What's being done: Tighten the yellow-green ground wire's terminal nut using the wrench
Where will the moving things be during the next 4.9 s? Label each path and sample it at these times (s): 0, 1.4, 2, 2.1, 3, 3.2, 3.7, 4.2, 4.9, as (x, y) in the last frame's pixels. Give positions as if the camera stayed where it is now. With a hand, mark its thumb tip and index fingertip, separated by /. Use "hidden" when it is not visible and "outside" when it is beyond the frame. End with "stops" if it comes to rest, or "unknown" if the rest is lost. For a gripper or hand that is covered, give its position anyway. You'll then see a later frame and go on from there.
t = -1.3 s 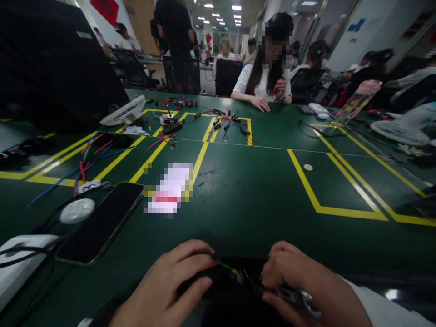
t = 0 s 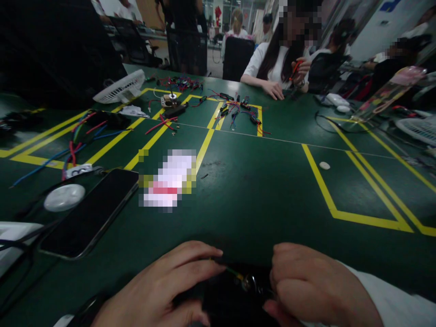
silver open-end wrench: (267, 293) (306, 308) (281, 306) (281, 305) (300, 315) (298, 317) (289, 316) (282, 316) (316, 320)
left hand: (210, 310)/(227, 275) (210, 310)/(227, 273) (205, 302)/(225, 272) (206, 302)/(225, 270) (208, 316)/(221, 273) (202, 293)/(220, 265) (201, 274)/(221, 265) (200, 271)/(220, 267) (204, 278)/(213, 283)
right hand: (266, 303)/(292, 316) (296, 302)/(293, 310) (280, 295)/(282, 312) (280, 296)/(283, 313) (283, 309)/(288, 316) (279, 305)/(285, 315) unknown

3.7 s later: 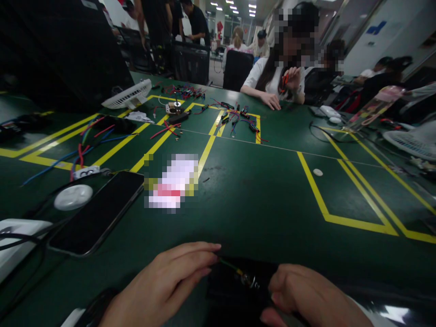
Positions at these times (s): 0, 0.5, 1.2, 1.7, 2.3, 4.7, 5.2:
silver open-end wrench: (284, 307) (277, 308) (306, 306) (284, 310) (282, 303) (283, 301) (281, 296)
yellow-green ground wire with ring terminals: (228, 263) (228, 265) (224, 271) (223, 272) (224, 275) (223, 287) (223, 286)
left hand: (204, 270)/(222, 261) (202, 267)/(222, 263) (206, 274)/(215, 278) (206, 275)/(214, 275) (206, 273)/(207, 276) unknown

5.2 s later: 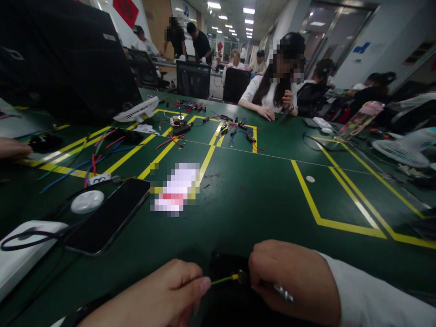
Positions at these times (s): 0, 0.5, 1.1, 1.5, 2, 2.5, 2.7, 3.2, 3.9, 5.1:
silver open-end wrench: (271, 286) (279, 290) (271, 284) (287, 272) (276, 292) (272, 290) (273, 303) (279, 294) (272, 286) (276, 288)
yellow-green ground wire with ring terminals: (221, 281) (222, 272) stops
left hand: (214, 279)/(194, 314) (214, 266)/(197, 293) (214, 265)/(195, 293) (214, 265)/(195, 294) (213, 266)/(195, 293) (213, 268)/(194, 296) stops
right hand: (264, 286)/(260, 293) (268, 289)/(267, 295) (261, 286)/(260, 289) (274, 281)/(271, 277) (266, 290)/(266, 295) (264, 291)/(260, 296) (258, 290)/(260, 299) (269, 289)/(275, 299) (264, 290)/(261, 289) (265, 293)/(265, 294)

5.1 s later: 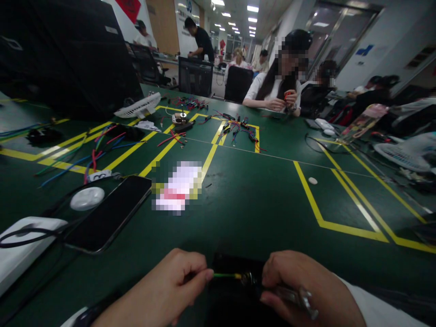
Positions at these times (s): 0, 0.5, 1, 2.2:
silver open-end wrench: (281, 292) (278, 290) (286, 279) (279, 291)
right hand: (270, 296)/(270, 298) (271, 296)/(267, 297) (272, 287)/(273, 285) (272, 295)/(266, 298)

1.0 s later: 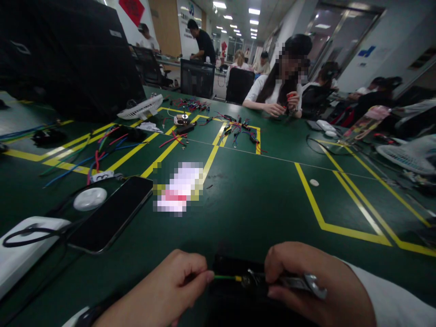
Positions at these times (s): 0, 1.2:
silver open-end wrench: (286, 282) (279, 294)
right hand: (272, 289)/(273, 288) (272, 298)/(267, 300)

